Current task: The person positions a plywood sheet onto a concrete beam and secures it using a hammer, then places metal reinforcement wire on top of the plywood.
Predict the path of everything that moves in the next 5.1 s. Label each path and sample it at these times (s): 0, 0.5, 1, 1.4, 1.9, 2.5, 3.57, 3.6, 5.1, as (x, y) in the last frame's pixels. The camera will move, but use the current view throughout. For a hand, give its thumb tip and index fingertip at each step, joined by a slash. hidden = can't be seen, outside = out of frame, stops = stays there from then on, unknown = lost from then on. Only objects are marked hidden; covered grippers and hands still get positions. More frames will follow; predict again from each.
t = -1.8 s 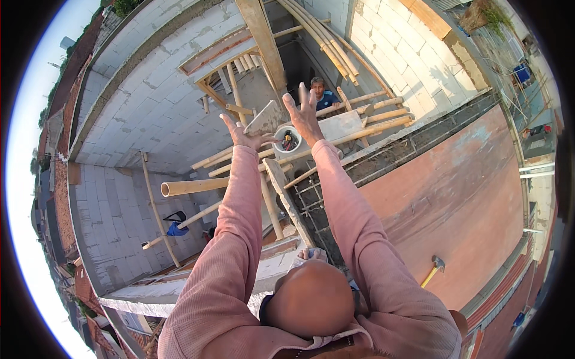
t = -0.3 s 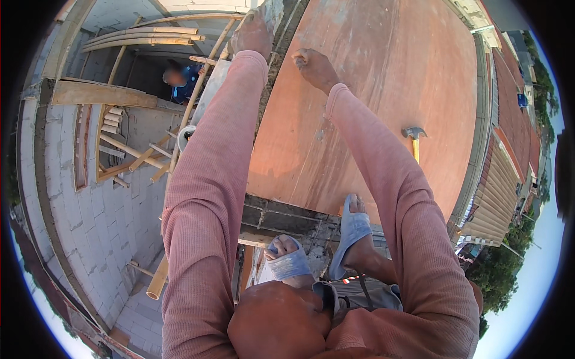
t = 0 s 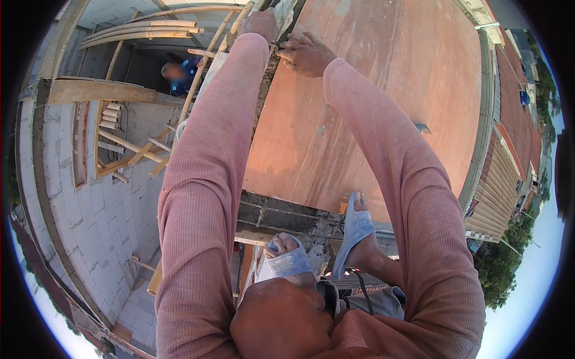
flat grey block piece: (284, 13) (276, 12) (287, 16) (290, 16) (294, 22) hidden hidden hidden hidden
left hand: (270, 17)/(267, 11) (265, 22)/(267, 9) (270, 29)/(269, 27) (267, 25)/(269, 24) (281, 30)/(280, 27) (295, 27)/(286, 27) (296, 27)/(292, 26) (286, 28)/(282, 26) (289, 27)/(291, 27)
right hand: (286, 61)/(280, 51) (279, 63)/(283, 55) (280, 63)/(288, 57) (277, 62)/(285, 56) (278, 63)/(288, 56) (280, 66)/(282, 56) (284, 66)/(285, 58) (276, 66)/(277, 57) (299, 55)/(302, 33)

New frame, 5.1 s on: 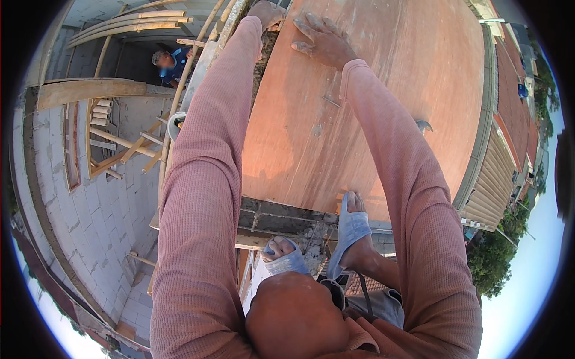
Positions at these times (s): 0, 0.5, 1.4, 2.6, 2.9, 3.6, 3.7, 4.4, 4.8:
claw hammer with yellow handle: (424, 127) (424, 127) (424, 127) (422, 133) (413, 104) (379, 33) (372, 19) (336, 9) (320, 13)
left hand: (282, 14)/(284, 14) (283, 16)/(284, 16) (287, 15)/(287, 13) (301, 8)/(299, 9) outside (301, 2)/outside (299, 3)/outside (290, 7)/(284, 5) (300, 64)/(297, 43)

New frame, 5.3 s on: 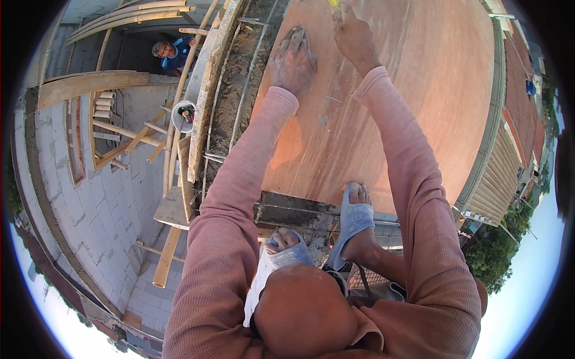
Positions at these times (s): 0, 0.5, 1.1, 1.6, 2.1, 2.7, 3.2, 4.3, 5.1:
claw hammer with yellow handle: (334, 4) (354, 21) (377, 43) (373, 101) (367, 99) (367, 99) (356, 113) stops
metal nail: (335, 100) (335, 100) (335, 100) (332, 114) hidden hidden hidden hidden hidden
left hand: (310, 51)/(302, 31) (306, 55)/(299, 33) (310, 59)/(306, 37) (331, 104)/(326, 100) (289, 136)/(290, 123) (287, 129)/(287, 115) (268, 126)/(266, 106) (377, 112)/(377, 99) (437, 125)/(437, 113)
right hand: (345, 13)/(348, 11) (348, 5)/outside (369, 46)/(375, 61) (355, 107)/(371, 113) (343, 112)/(365, 105) (344, 113)/(366, 103) (479, 166)/(480, 162) (421, 206)/(424, 201) (480, 182)/(479, 178)

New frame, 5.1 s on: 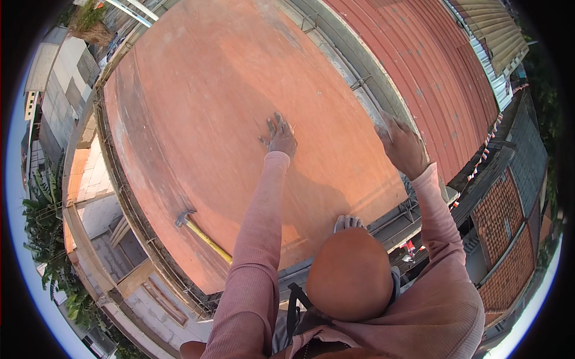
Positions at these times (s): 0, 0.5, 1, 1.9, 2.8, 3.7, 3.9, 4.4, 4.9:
claw hammer with yellow handle: (203, 236) (203, 236) (203, 236) (203, 236) (203, 236) (206, 223) (205, 220) (205, 224) (205, 230)
metal nail: hidden hidden hidden hidden hidden (229, 317) (251, 326) (257, 315) hidden
left hand: (290, 137)/(284, 124) (288, 143)/(287, 138) (258, 151)/(255, 142) (211, 185)/(208, 182) (209, 271)/(210, 270) (225, 319)/(227, 314) (247, 327)/(252, 324) (251, 317)/(254, 312) (216, 305)/(223, 300)
right hand: (377, 131)/(381, 121) (276, 34)/(280, 23) (278, 32)/(278, 22) (308, 151)/(291, 131) (249, 179)/(259, 149) (233, 214)/(241, 202) (232, 208)/(240, 199) (236, 209)/(237, 203) (236, 215)/(236, 209)

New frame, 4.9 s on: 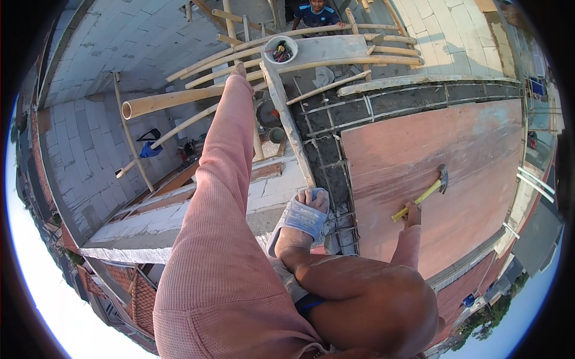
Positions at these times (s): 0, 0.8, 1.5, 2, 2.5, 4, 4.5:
claw hammer with yellow handle: (426, 194) (424, 190) (418, 162) (325, 145) (329, 153) (326, 157) (326, 157)
left hand: (236, 63)/(237, 72) (252, 229)/(246, 220) (252, 227)/(251, 222) (289, 157)/(293, 146) (297, 133)/(290, 117) (294, 121)/(300, 103) (293, 122)/(300, 104)
right hand: (405, 200)/(407, 199) (418, 195)/(412, 201) (422, 180)/(414, 190) (337, 179)/(339, 177) (344, 181)/(350, 172) (367, 205)/(394, 195) (368, 204)/(396, 193)

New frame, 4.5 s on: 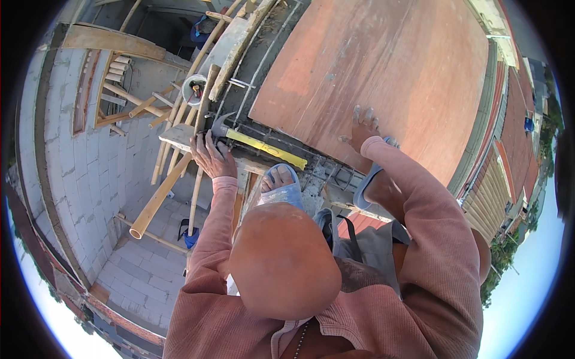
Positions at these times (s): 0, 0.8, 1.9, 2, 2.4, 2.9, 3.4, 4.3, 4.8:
left hand: (218, 145)/(208, 131) (223, 142)/(212, 130) (248, 58)/(219, 49) (245, 59)/(218, 49) stops
right hand: (341, 138)/(357, 107) (393, 148)/(389, 140) (403, 172)/(403, 166) (400, 173)/(400, 167) (403, 166)/(403, 160) (399, 172)/(399, 167) stops

